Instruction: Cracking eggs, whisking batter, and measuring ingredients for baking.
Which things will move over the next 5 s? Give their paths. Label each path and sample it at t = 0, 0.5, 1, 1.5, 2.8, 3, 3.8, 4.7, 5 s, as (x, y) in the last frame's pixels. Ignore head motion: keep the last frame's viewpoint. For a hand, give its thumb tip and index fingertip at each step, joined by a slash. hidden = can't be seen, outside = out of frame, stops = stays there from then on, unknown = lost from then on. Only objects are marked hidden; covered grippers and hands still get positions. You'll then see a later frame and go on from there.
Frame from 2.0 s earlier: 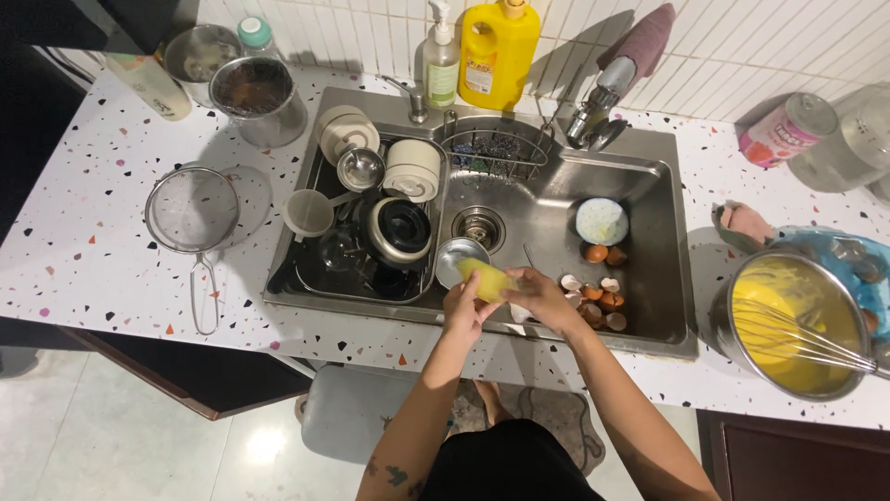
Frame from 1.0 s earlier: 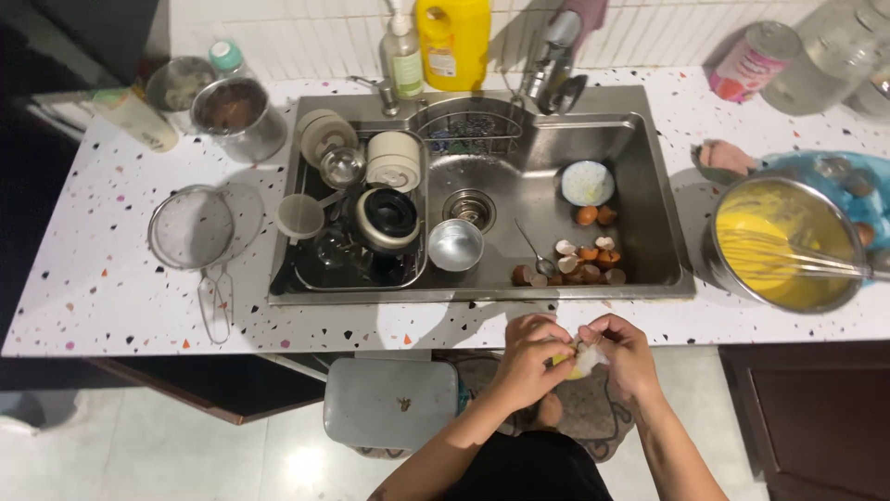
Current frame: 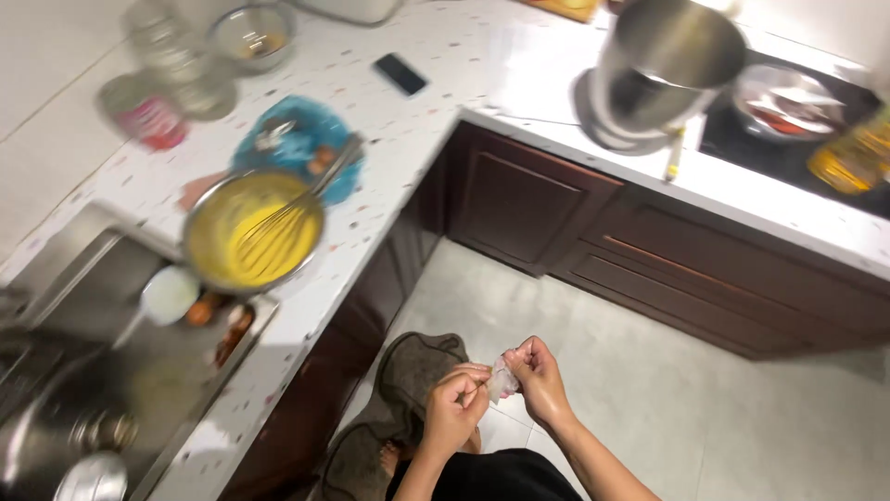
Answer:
small clear plastic bag for egg whites: (501, 379) (565, 397) (550, 327) (531, 298) (696, 286) (708, 286) (711, 248) (707, 258) (712, 258)
small black rubber band: hidden hidden (544, 305) (517, 276) (722, 274) (737, 275) hidden (745, 265) (753, 269)
left hand: (484, 388)/(464, 401) (562, 368)/(548, 374) (555, 305)/(532, 310) (518, 280)/(519, 280) (691, 271)/(669, 272) (705, 270)/(685, 272) (718, 262)/(697, 269) stops
right hand: (510, 353)/(515, 360) (593, 382)/(598, 390) (570, 332)/(577, 337) (573, 287)/(581, 294) (702, 291)/(699, 289) (720, 293)/(715, 290) (711, 281)/(723, 276) (721, 281)/(722, 275) (718, 284)/(729, 280)

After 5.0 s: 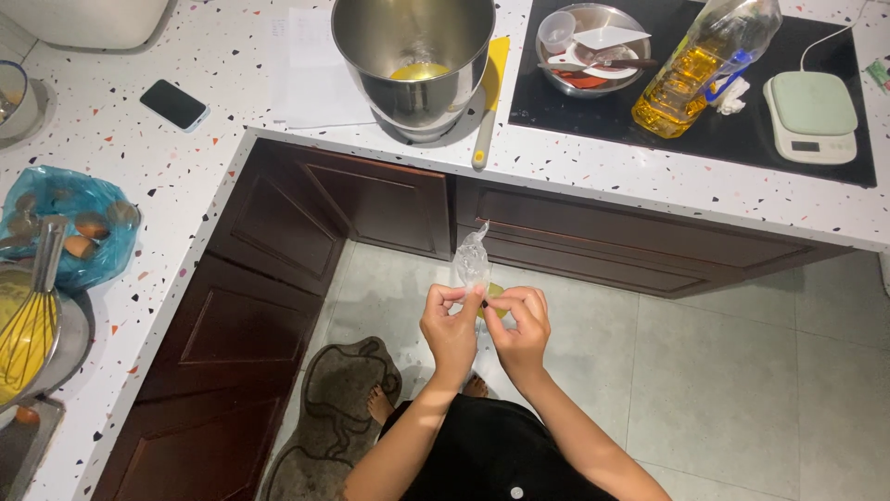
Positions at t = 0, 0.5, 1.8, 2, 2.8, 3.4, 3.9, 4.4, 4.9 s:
small clear plastic bag for egg whites: (477, 277) (473, 268) (474, 197) (488, 233) (472, 233) (389, 341) (370, 331) (381, 327) (388, 323)
dark brown dish drawer: (640, 227) (640, 227) (640, 227) (640, 227) (640, 227) (642, 246) (624, 234) (586, 231) (625, 271)
small black rubber band: (484, 303) (477, 294) (505, 226) (509, 218) (598, 171) (651, 142) stops
left hand: (478, 288)/(465, 297) (468, 281)/(458, 291) (474, 215)/(462, 224) (488, 230)/(467, 221) (474, 234)/(457, 233) (385, 345)/(373, 332) (366, 332)/(350, 324) (378, 330)/(362, 322) (384, 324)/(370, 315)
right hand: (488, 306)/(493, 302) (479, 305)/(484, 297) (477, 243)/(484, 228) (504, 248)/(510, 238) (616, 194)/(616, 196) (593, 245)/(605, 213) (601, 240)/(611, 216) (599, 252)/(608, 220) (559, 293)/(573, 252)

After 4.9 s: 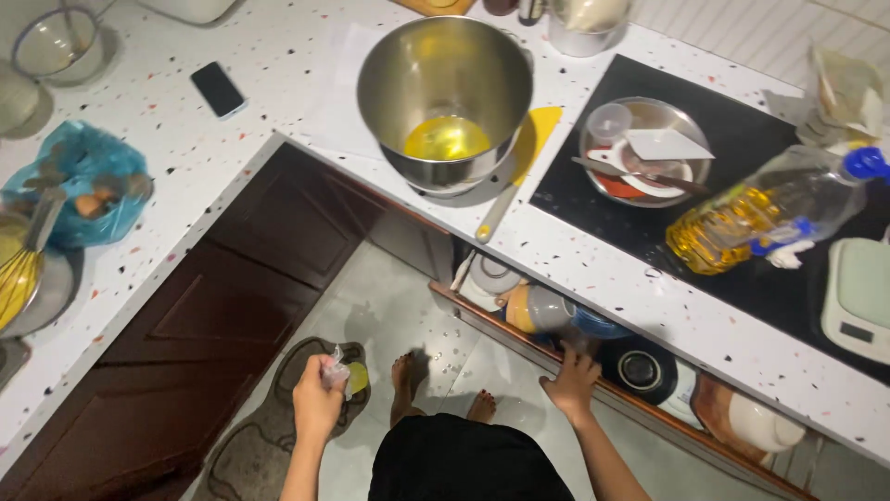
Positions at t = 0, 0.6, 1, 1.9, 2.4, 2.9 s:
small clear plastic bag for egg whites: (346, 376) (350, 355) (387, 357) outside outside outside
dark brown dish drawer: (619, 379) (620, 394) (636, 410) stops
crumpled white tissue: (788, 255) (788, 255) (788, 255) (762, 231) (873, 417) hidden
left hand: (341, 376)/(330, 363) (346, 358)/(334, 340) (390, 365)/(382, 342) (748, 270)/(779, 256) (815, 399)/(844, 395) outside
right hand: (542, 380)/(567, 342) (513, 397)/(535, 357) (479, 404)/(493, 342) outside outside outside

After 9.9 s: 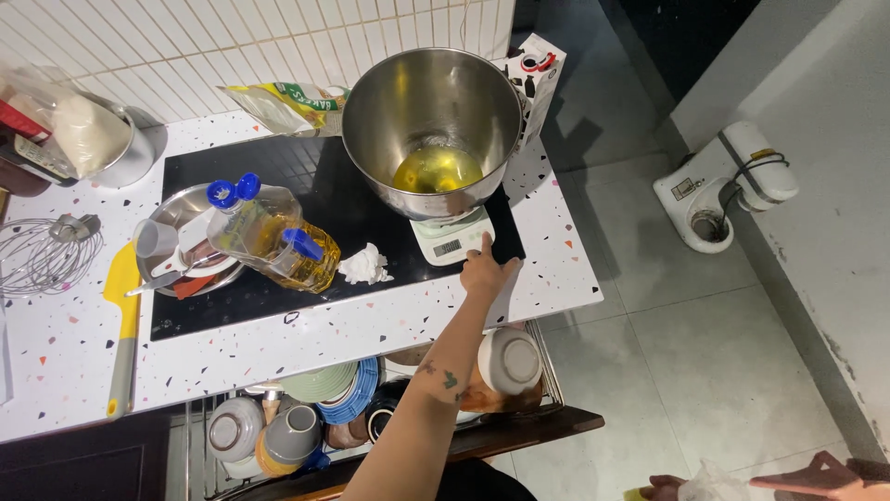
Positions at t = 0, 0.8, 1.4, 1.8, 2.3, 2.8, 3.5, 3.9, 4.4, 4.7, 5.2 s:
small clear plastic bag for egg whites: (688, 488) (586, 367) (564, 361) (551, 351) (579, 325) (541, 197) (485, 101) (496, 116) (493, 117) (484, 114) (482, 120)
left hand: (518, 266)/(485, 231) (581, 370)/(578, 362) (542, 346)/(538, 335) (516, 329)/(523, 314) (612, 386)/(587, 329) (599, 252)/(569, 226) (544, 127)/(531, 123) (554, 125)/(562, 125) (557, 121)/(572, 120) (542, 113)/(561, 106) (538, 114)/(557, 104)
right hand: (677, 482)/(666, 482) (571, 393)/(575, 366) (606, 357)/(590, 346) (608, 370)/(596, 343) (656, 316)/(638, 286) (564, 110)/(557, 106) (464, 2)/(463, 5) (454, 42)/(460, 50) (446, 53)/(453, 61) (443, 56)/(449, 65) (449, 72)/(448, 78)

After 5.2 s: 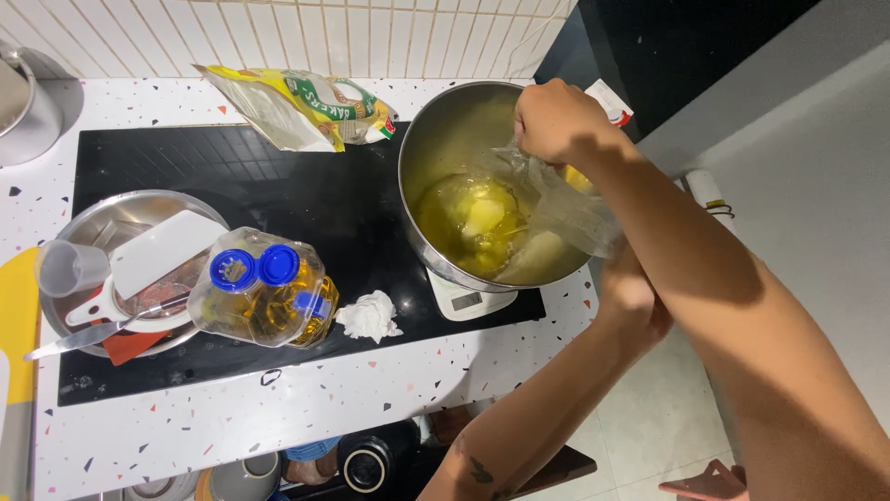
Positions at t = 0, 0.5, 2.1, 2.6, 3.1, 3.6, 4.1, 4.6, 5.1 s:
small clear plastic bag for egg whites: (567, 206) (582, 199) (578, 200) (624, 143) (386, 354) outside outside outside hidden
dark brown dish drawer: (355, 476) (355, 476) (355, 476) (355, 476) (355, 476) (351, 456) (301, 469) (248, 483) outside
left hand: (650, 227)/(668, 217) (668, 250)/(681, 212) (677, 241)/(652, 223) (655, 233)/(606, 203) (407, 448)/(346, 380) outside outside outside outside
right hand: (533, 136)/(528, 139) (545, 124)/(536, 131) (552, 114)/(549, 114) (612, 54)/(610, 48) (469, 307)/(448, 281) outside unknown

